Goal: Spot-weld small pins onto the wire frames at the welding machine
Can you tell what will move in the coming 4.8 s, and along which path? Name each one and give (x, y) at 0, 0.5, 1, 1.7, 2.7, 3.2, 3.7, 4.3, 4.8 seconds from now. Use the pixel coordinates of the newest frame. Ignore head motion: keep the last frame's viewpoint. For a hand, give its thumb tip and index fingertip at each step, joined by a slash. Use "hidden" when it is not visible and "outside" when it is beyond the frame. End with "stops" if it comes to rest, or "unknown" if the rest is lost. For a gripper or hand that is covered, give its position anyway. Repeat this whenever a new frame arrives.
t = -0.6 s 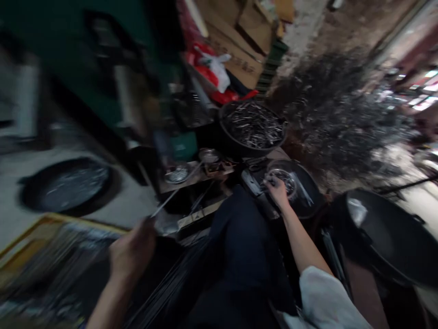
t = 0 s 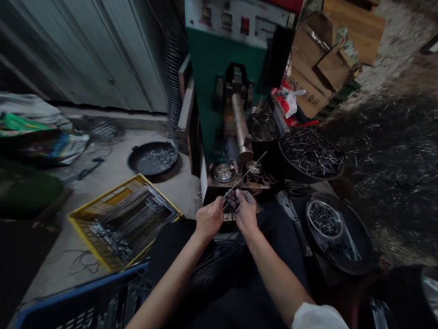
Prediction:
rectangular wire frame: (241, 182) (242, 174) (237, 173) (235, 177) (249, 182) (44, 246) hidden hidden hidden
left hand: (222, 201)/(223, 203) (224, 196)/(225, 198) (225, 192)/(226, 195) (225, 190)/(226, 191) (219, 191)/(223, 191) (37, 259)/(56, 251) (126, 245)/(126, 251) (171, 287)/(173, 277) (159, 274)/(162, 273)
right hand: (237, 190)/(238, 193) (236, 184)/(239, 187) (237, 181)/(240, 183) (238, 179)/(240, 181) (226, 216)/(229, 220) (222, 261)/(225, 263) (233, 251)/(235, 252) (230, 254)/(227, 249) (218, 254)/(215, 254)

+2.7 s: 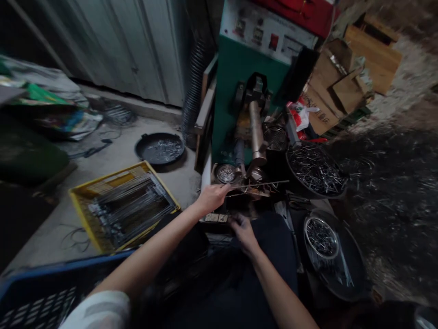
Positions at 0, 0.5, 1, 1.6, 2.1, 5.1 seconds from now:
rectangular wire frame: (255, 187) (52, 216) hidden hidden hidden hidden
left hand: (225, 192)/(228, 192) (44, 228)/(61, 223) (126, 229)/(124, 235) (165, 278)/(167, 269) (155, 264)/(156, 263) unknown
right hand: (228, 218)/(230, 222) (217, 261)/(219, 264) (229, 254)/(229, 255) (225, 257)/(222, 251) (213, 255)/(209, 254) (297, 226)/(295, 227)

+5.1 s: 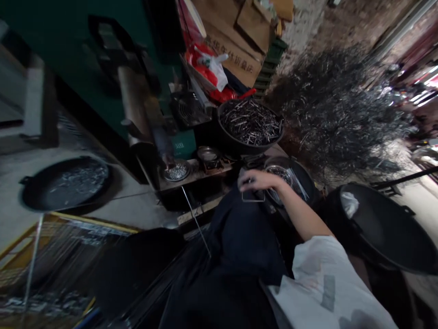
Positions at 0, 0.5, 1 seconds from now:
rectangular wire frame: hidden (149, 244) (201, 231)
small U-shaped wire piece: (253, 195) (249, 219) (223, 198)
right hand: (240, 189)/(240, 190) (258, 218)/(263, 213) (232, 185)/(235, 187)

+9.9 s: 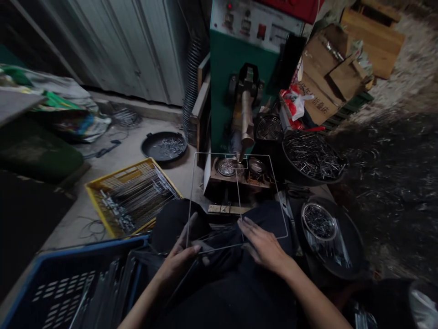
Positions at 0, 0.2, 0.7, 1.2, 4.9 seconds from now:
rectangular wire frame: (236, 201) (237, 200) (236, 196) (238, 192) (243, 186)
straight wire rod: (240, 201) (241, 199) (241, 195) (242, 192) hidden
left hand: (202, 243)/(199, 220) (202, 241)/(201, 218) (200, 236)/(198, 213) (201, 234)/(200, 211) (219, 199)/(217, 203)
right hand: (247, 245)/(237, 222) (248, 245)/(237, 222) (248, 241)/(238, 219) (248, 237)/(239, 215) (301, 212)/(300, 215)

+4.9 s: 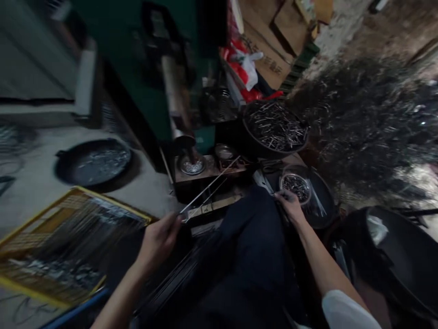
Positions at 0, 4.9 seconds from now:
small metal pin: (276, 194) (239, 190)
left hand: (178, 222)/(179, 226) (231, 206)/(228, 208)
right hand: (278, 193)/(278, 195) (241, 188)/(243, 191)

